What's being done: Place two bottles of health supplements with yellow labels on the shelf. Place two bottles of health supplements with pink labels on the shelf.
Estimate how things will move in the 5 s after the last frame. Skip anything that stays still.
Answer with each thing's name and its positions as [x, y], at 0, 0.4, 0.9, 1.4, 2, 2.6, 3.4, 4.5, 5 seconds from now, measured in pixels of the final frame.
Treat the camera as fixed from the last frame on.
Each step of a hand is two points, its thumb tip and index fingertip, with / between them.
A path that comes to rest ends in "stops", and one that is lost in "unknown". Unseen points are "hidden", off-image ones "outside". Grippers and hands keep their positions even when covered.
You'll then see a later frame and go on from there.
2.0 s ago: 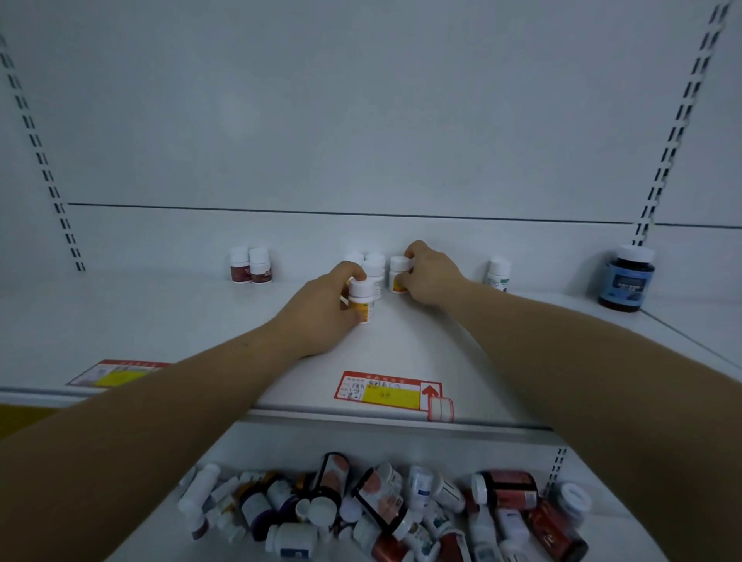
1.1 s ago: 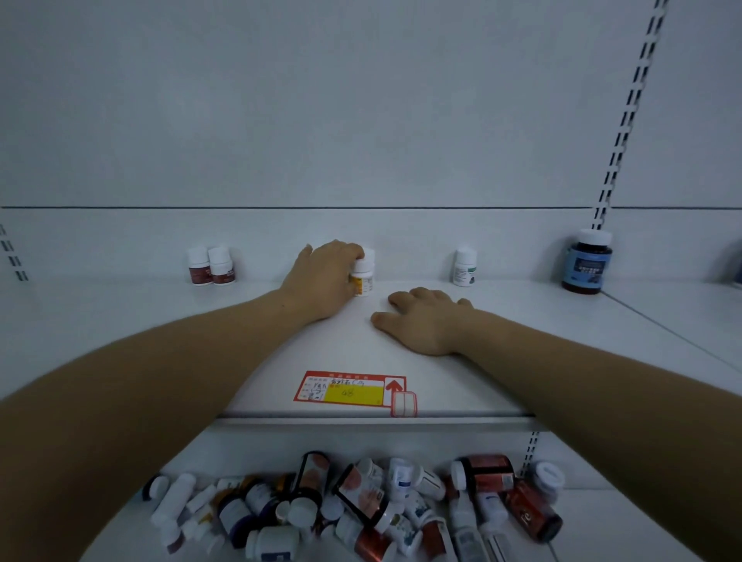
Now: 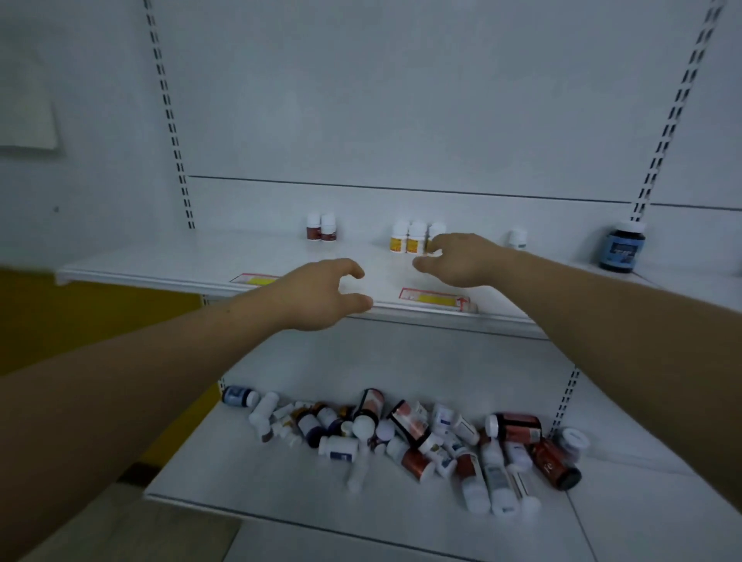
dark bottle with pink label and white cap: [369, 410] [369, 410] [369, 410] [370, 406] [350, 415] [365, 456] outside hidden hidden
dark bottle with pink label and white cap: [408, 422] [408, 422] [408, 422] [403, 421] [402, 422] [474, 480] outside hidden hidden
left hand: [375, 297]/[366, 271] [351, 462]/[351, 423] [375, 503]/[364, 470] [382, 424]/[352, 402] [332, 396]/[333, 396] [358, 391]/[389, 418] outside unknown
right hand: [412, 258]/[426, 247] [363, 361]/[375, 317] [401, 434]/[419, 419] [408, 445]/[419, 425] [420, 411]/[434, 391] [502, 427]/[469, 413] unknown

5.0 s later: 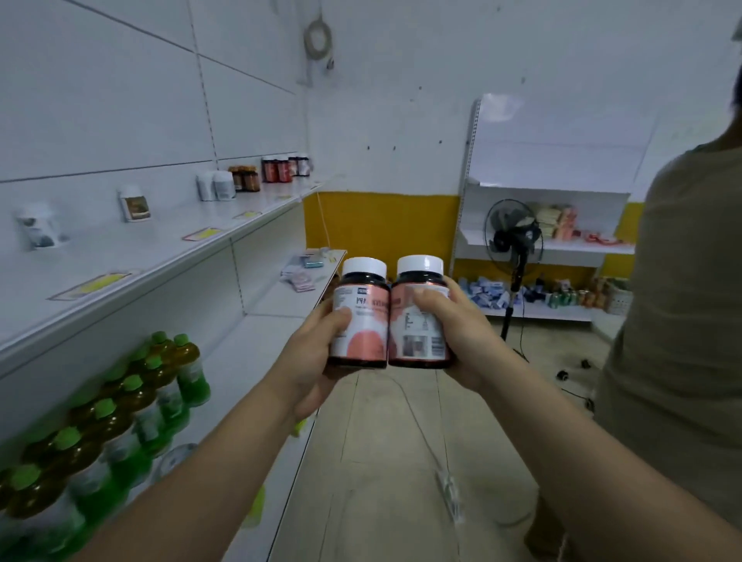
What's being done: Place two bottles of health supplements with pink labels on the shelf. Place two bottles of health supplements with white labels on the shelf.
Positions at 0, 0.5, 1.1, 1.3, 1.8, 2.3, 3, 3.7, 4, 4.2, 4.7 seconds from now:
dark bottle with pink label and white cap: [361, 314] [363, 211] [377, 187] [357, 177] [336, 163] [323, 166] [317, 165] [312, 167] [312, 167] [312, 167] hidden
dark bottle with pink label and white cap: [420, 313] [407, 211] [402, 181] [379, 171] [349, 160] [328, 158] [314, 162] [314, 161] hidden hidden hidden
left hand: [352, 311]/[363, 296] [365, 211]/[362, 203] [380, 187]/[373, 175] [362, 176]/[353, 165] [342, 164]/[333, 152] [330, 165]/[320, 156] [324, 165]/[316, 155] [321, 161]/[306, 154] [323, 168]/[309, 162] [328, 179]/[313, 172] [328, 219]/[314, 215]
right hand: [407, 294]/[411, 277] [404, 198]/[396, 204] [400, 174]/[399, 169] [378, 164]/[378, 159] [346, 152]/[345, 152] [327, 154]/[325, 150] [314, 161]/[308, 154] [313, 149]/[305, 141] [312, 148]/[300, 139] [312, 160]/[297, 152] [318, 192]/[296, 185]

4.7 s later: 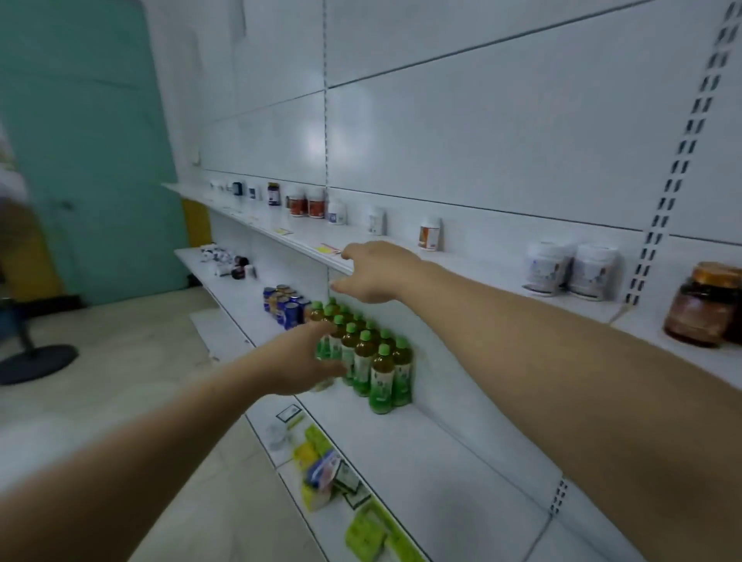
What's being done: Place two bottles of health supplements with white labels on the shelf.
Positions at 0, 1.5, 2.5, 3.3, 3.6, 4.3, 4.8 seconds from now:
wide white bottle with white and grey label: hidden hidden [207, 253] [207, 255] [185, 233] [149, 198] [151, 193]
white bottle with orange and green label: hidden hidden [212, 257] [213, 264] [195, 241] [153, 200] [155, 195]
left hand: [351, 364]/[341, 323] [182, 254]/[182, 251] [198, 260]/[205, 258] [208, 256]/[210, 256] [187, 233]/[191, 232] [149, 193]/[156, 194] [151, 189]/[158, 191]
right hand: [330, 279]/[343, 251] [195, 247]/[207, 245] [208, 257]/[220, 258] [215, 263]/[214, 264] [196, 240]/[196, 242] [156, 198]/[156, 198] [157, 192]/[160, 191]

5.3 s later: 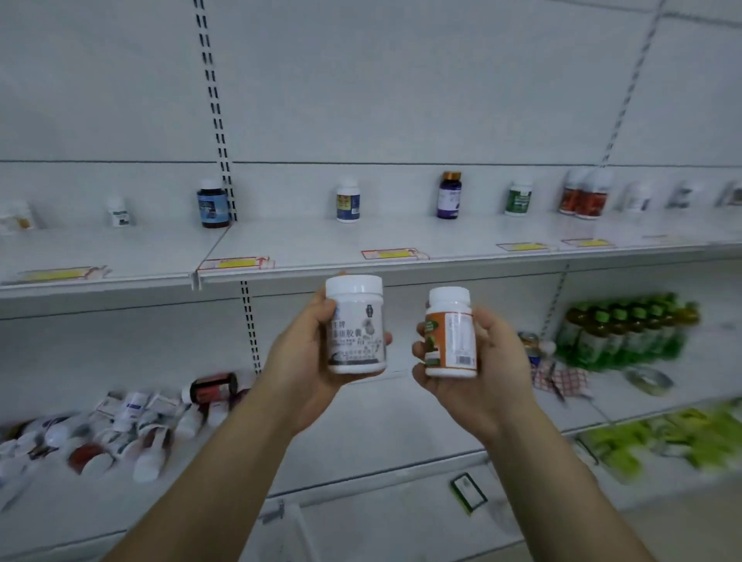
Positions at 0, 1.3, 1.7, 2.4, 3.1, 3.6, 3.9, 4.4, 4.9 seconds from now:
wide white bottle with white and grey label: [355, 324] [632, 240] [578, 215] [692, 206] outside [704, 215] [688, 215] [705, 216] outside
white bottle with orange and green label: [450, 333] [740, 230] [668, 192] outside outside outside outside stops
left hand: [333, 302]/[363, 288] [650, 209]/[670, 187] [618, 186]/[630, 167] outside outside outside outside outside outside
right hand: [454, 311]/[420, 316] outside/[709, 216] [675, 176]/[641, 181] outside outside outside outside outside outside

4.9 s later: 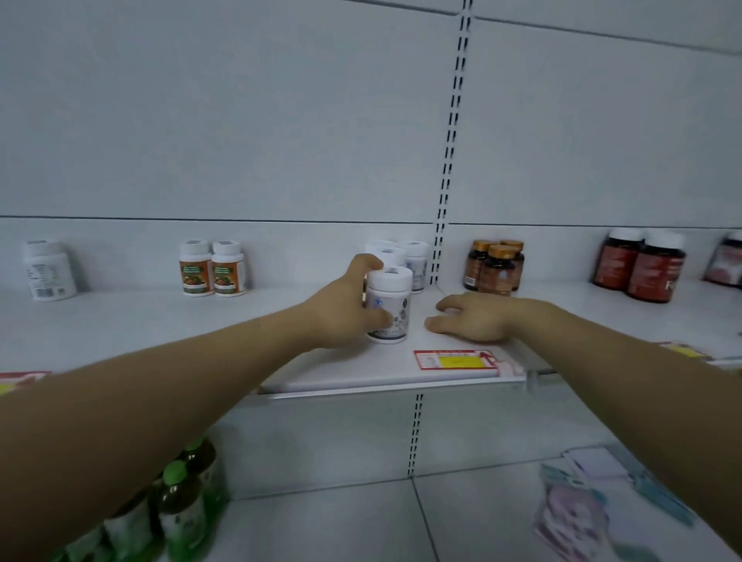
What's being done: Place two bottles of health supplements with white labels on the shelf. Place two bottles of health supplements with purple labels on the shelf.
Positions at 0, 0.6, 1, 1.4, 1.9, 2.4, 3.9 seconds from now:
wide white bottle with white and grey label: [388, 304] [391, 280] [388, 282] [388, 282] hidden hidden hidden
left hand: [388, 314]/[382, 265] [427, 286]/[412, 245] [427, 283]/[408, 236] [261, 328]/[249, 283] outside unknown
right hand: [418, 318]/[434, 305] [446, 322]/[446, 302] [451, 307]/[456, 281] [275, 250]/[293, 221] outside unknown

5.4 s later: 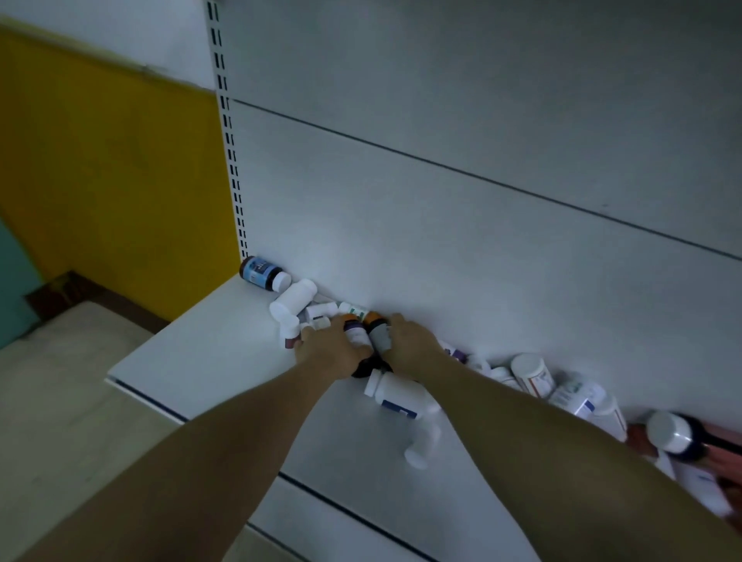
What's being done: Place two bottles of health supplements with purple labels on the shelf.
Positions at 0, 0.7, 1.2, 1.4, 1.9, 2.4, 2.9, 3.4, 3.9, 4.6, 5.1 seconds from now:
dark bottle with purple label and gold cap: [357, 340] [353, 321] [195, 374] hidden hidden hidden hidden hidden hidden hidden hidden
dark bottle with purple label and gold cap: [379, 336] [404, 316] [421, 432] hidden hidden hidden hidden hidden hidden hidden hidden
left hand: [367, 345]/[341, 321] [332, 317]/[336, 301] [196, 351]/[240, 317] unknown
right hand: [377, 344]/[390, 327] [421, 329]/[407, 311] [442, 428]/[394, 420] unknown

